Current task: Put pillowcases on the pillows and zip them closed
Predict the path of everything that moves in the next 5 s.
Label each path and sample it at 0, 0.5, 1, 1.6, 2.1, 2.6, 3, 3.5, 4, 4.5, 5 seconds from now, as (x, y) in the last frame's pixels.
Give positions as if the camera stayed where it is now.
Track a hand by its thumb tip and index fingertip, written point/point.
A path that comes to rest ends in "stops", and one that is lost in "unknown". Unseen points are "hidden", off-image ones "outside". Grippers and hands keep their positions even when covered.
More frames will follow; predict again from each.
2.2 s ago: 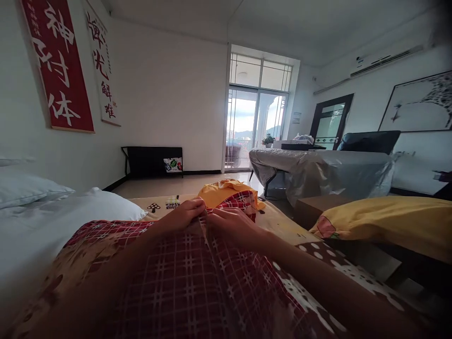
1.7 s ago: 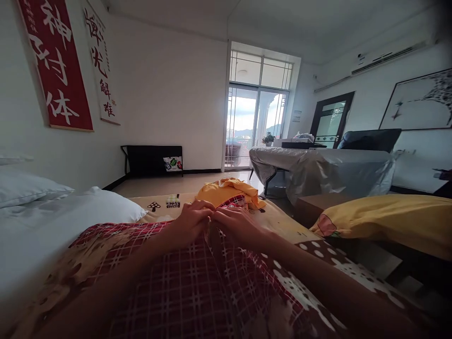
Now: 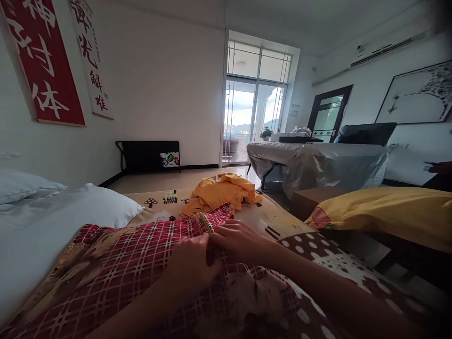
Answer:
left hand: (215, 251)/(209, 251) (214, 258)/(208, 265) (217, 264)/(210, 272) (203, 272)/(208, 268) (218, 290)/(221, 284) (219, 304)/(221, 301) (222, 322)/(225, 300) (212, 274)/(214, 279) (238, 307)/(235, 304) (221, 259)/(221, 263) (208, 250)/(210, 259)

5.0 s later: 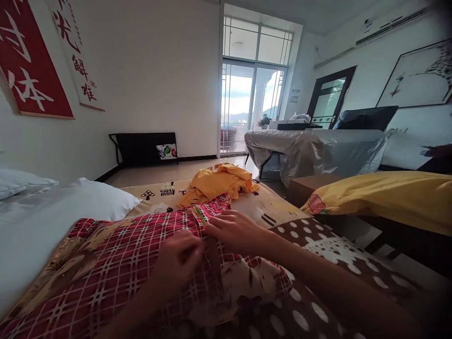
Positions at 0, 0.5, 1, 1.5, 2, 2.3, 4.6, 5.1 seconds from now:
red plaid pillow: (151, 271) (150, 271) (135, 271) (130, 271) (129, 272) (130, 272) (158, 265) (179, 246)
left hand: (201, 240)/(203, 248) (212, 220)/(210, 231) (202, 208)/(204, 212) (218, 263)/(211, 274) (212, 264)/(209, 277) (203, 251)/(212, 246) unknown
right hand: (211, 235)/(212, 234) (214, 233)/(212, 234) (215, 250)/(220, 255) (216, 250)/(217, 255) (217, 248)/(217, 254) (218, 251)/(218, 254) (227, 239)/(225, 243) (273, 216)/(273, 224)

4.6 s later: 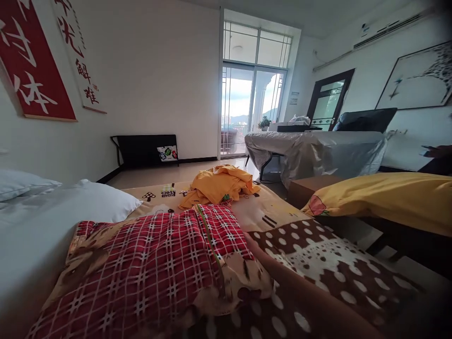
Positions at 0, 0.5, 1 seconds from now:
red plaid pillow: (159, 266) (179, 247) (182, 252)
right hand: (228, 240)/(226, 244) (273, 217)/(273, 225) (197, 262)/(194, 235)

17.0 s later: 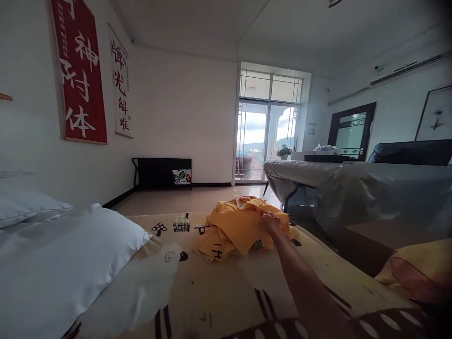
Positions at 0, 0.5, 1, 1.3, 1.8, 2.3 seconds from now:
yellow pillowcase: hidden (244, 207) (218, 315) outside outside (251, 323)

